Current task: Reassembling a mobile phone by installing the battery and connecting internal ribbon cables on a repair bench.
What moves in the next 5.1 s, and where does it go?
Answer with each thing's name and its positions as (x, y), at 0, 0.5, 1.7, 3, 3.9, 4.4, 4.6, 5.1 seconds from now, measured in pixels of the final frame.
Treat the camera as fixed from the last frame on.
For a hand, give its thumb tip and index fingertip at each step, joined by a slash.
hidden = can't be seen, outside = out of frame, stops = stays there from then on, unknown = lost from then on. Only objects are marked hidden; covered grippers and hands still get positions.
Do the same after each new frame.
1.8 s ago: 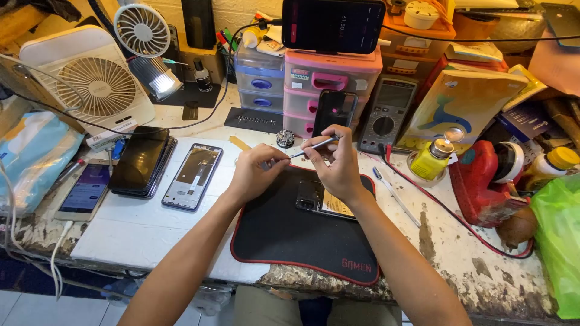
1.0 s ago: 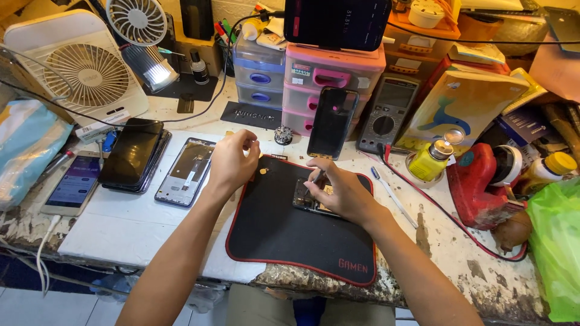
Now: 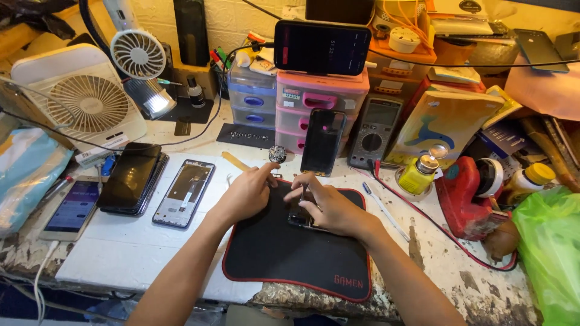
thin silver precision screwdriver: (303, 193) (299, 196) (287, 193) (328, 175) (327, 175) (324, 176) (322, 179) (329, 176)
left hand: (264, 186)/(279, 171) (277, 188)/(280, 188) (266, 189)/(271, 184) (292, 180)/(293, 181) (288, 181)/(291, 182) (288, 181)/(291, 182) (293, 184)/(295, 185) (303, 196)/(298, 172)
right hand: (299, 204)/(293, 189) (295, 205)/(293, 189) (282, 198)/(286, 189) (318, 173)/(342, 163) (323, 172)/(346, 164) (321, 172)/(342, 165) (321, 171)/(338, 169) (320, 176)/(343, 160)

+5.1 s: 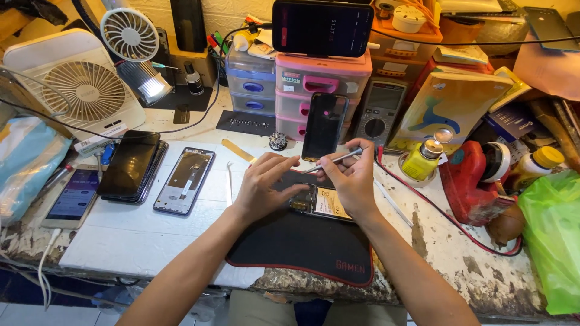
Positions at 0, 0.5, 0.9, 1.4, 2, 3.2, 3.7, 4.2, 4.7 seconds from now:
thin silver precision screwdriver: (332, 161) (321, 180) (317, 188) (314, 181) (308, 176) (313, 176) (319, 169) stops
opened black phone with exposed battery: (324, 203) (324, 203) (323, 201) (319, 194) stops
left hand: (306, 181)/(301, 157) (252, 148)/(255, 137) (297, 205)/(303, 172) (299, 209)/(303, 165) (255, 166)/(269, 144) (267, 178)/(269, 175) (287, 174)/(288, 177) (292, 176)/(293, 179) (294, 180)/(295, 184)
right hand: (322, 161)/(346, 145) (315, 194)/(315, 172) (310, 194)/(313, 177) (304, 185)/(312, 171) (307, 186)/(304, 168) (311, 186)/(308, 166) (313, 173)/(322, 157) (309, 177)/(319, 161) (310, 178)/(318, 156)

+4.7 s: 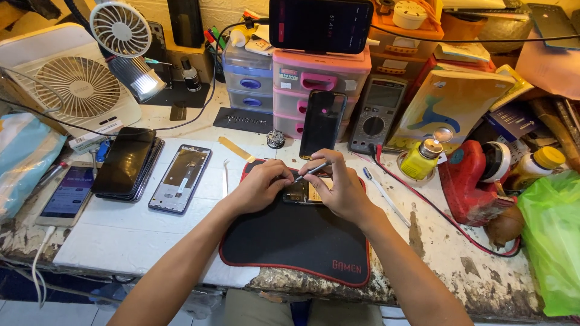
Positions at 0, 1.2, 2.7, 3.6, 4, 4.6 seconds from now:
thin silver precision screwdriver: (313, 169) (319, 164) (293, 166) (283, 171) (288, 171) (298, 169)
left hand: (289, 181)/(290, 185) (246, 159)/(246, 150) (263, 172)/(265, 160) (255, 176)/(259, 171) (261, 181)/(263, 176) (274, 177)/(274, 179)
right hand: (306, 179)/(313, 157) (313, 171)/(315, 151) (283, 176)/(282, 155) (283, 181)/(276, 165) (286, 178)/(282, 164) (291, 170)/(304, 162)

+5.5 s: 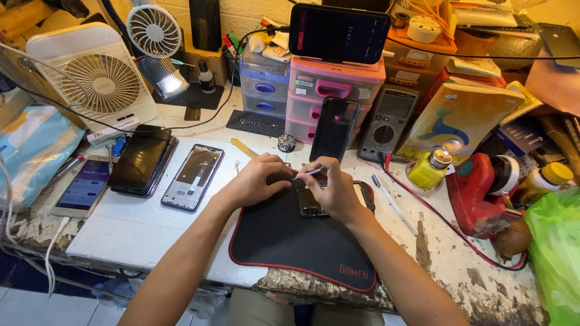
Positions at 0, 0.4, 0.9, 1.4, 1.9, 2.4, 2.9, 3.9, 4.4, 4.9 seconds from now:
left hand: (288, 183)/(290, 178) (288, 181)/(289, 180) (292, 185)/(295, 184) (278, 168)/(281, 161) (277, 170)/(279, 167) (277, 171)/(279, 168) (278, 171)/(280, 169) (278, 183)/(276, 181) (285, 175)/(283, 178) (285, 172)/(288, 175)
right hand: (302, 176)/(313, 167) (302, 177)/(313, 167) (303, 175)/(307, 161) (301, 176)/(299, 157) (293, 179)/(294, 159) (294, 175)/(296, 161) (291, 174)/(302, 163) (298, 178)/(294, 156) (300, 177)/(296, 158) (305, 172)/(312, 155)

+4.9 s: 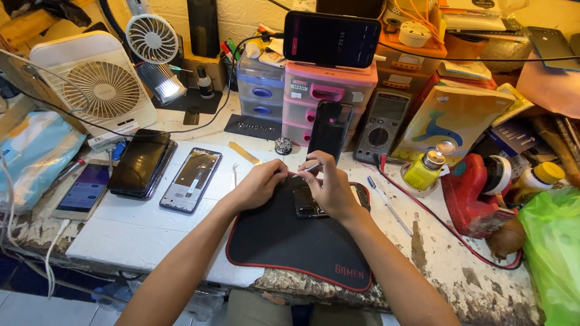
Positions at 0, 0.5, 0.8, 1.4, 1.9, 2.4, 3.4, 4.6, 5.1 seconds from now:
thin silver precision screwdriver: (306, 169) (306, 170) (306, 169) (309, 168) (325, 184) (307, 189) (300, 190) (295, 193) (295, 191)
left hand: (282, 173)/(285, 177) (284, 174)/(286, 178) (284, 175)/(286, 178) (288, 178)/(290, 180) (300, 212)/(308, 175) (270, 172)/(276, 150) (269, 170)/(278, 164) (271, 185)/(269, 180) (272, 184)/(271, 185)
right hand: (302, 173)/(308, 156) (299, 174)/(309, 159) (299, 173)/(309, 158) (304, 172)/(313, 154) (318, 196)/(321, 172) (301, 202)/(300, 180) (292, 196)/(289, 179) (295, 202)/(284, 184) (295, 200)/(286, 179)

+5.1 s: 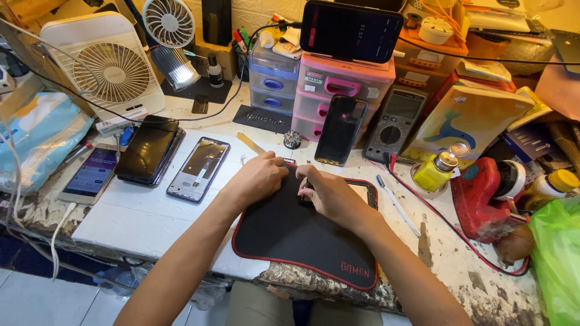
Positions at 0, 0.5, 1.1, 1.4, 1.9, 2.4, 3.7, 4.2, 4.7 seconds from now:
thin silver precision screwdriver: (304, 186) (319, 174) (316, 175) (316, 175) (317, 174) (322, 174) (317, 185) stops
left hand: (279, 177)/(278, 178) (293, 182)/(291, 183) (296, 181)/(297, 183) (297, 184)/(296, 183) (299, 185)/(298, 184) (305, 191)/(307, 189) (287, 169)/(290, 167) stops
right hand: (303, 195)/(295, 173) (313, 179)/(323, 165) (310, 182)/(318, 166) (310, 181)/(318, 166) (310, 181)/(318, 164) (315, 184)/(320, 164) (316, 194)/(312, 174) (309, 190)/(316, 175) (311, 194)/(307, 178)

